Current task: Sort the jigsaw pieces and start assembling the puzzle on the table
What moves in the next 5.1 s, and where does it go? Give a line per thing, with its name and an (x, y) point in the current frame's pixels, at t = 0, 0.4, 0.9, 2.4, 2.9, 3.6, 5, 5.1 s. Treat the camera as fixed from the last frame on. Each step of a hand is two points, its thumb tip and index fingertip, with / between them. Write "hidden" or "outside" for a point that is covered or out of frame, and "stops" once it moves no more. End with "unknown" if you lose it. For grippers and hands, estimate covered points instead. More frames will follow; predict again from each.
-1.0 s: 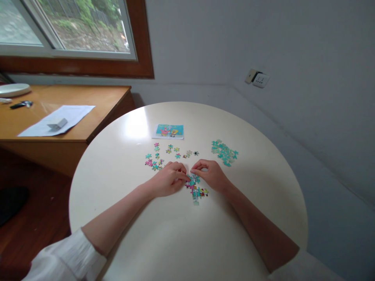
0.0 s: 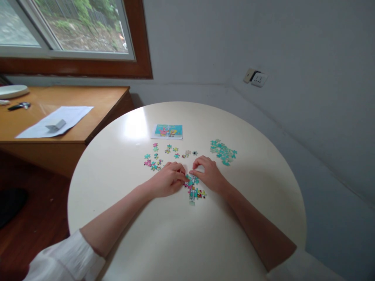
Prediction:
teal jigsaw piece: hidden hidden hidden (166, 168) (167, 169) (172, 170) (187, 170) (190, 167)
left hand: (181, 181)/(189, 185) (179, 178)/(187, 182) (170, 168)/(179, 172) (165, 169)/(165, 167) (164, 169)/(165, 169) (167, 170)/(168, 170) (183, 172)/(181, 171) (183, 170)/(180, 170)
right hand: (191, 171)/(194, 170) (196, 180)/(195, 170) (196, 178)/(192, 172) (202, 163)/(207, 166) (200, 164)/(206, 167) (200, 164)/(205, 167) (189, 171)/(185, 168) (191, 167)/(187, 166)

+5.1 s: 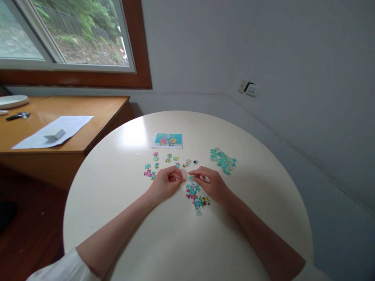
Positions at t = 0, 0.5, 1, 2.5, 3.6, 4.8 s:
teal jigsaw piece: (191, 177) (198, 173) (195, 179) stops
left hand: (184, 180)/(181, 180) (182, 176)/(180, 180) (186, 189)/(189, 190) (184, 190)/(190, 191) (158, 158)/(162, 158) (153, 162)/(156, 160)
right hand: (192, 177)/(188, 175) (198, 171)/(197, 171) (196, 176)/(196, 177) (196, 180)/(197, 181) (202, 168)/(204, 171) (199, 172)/(201, 175)

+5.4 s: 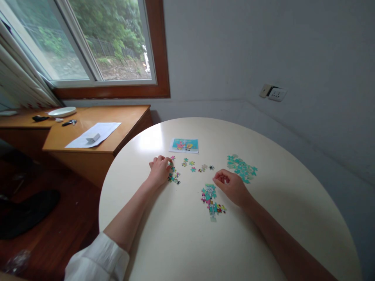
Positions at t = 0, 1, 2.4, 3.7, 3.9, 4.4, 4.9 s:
left hand: (169, 166)/(172, 163) (170, 165)/(171, 165) (167, 162)/(169, 163) (175, 159)/(174, 160) (176, 160)/(175, 157) (179, 163)/(176, 162) (180, 164)/(179, 162)

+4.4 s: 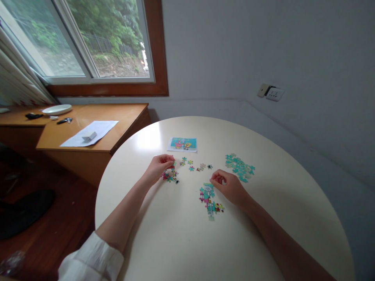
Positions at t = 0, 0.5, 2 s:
light green jigsaw piece: (176, 163) (176, 164) (197, 180)
left hand: (177, 162)/(174, 161) (178, 163)/(177, 161) (197, 180)/(192, 178)

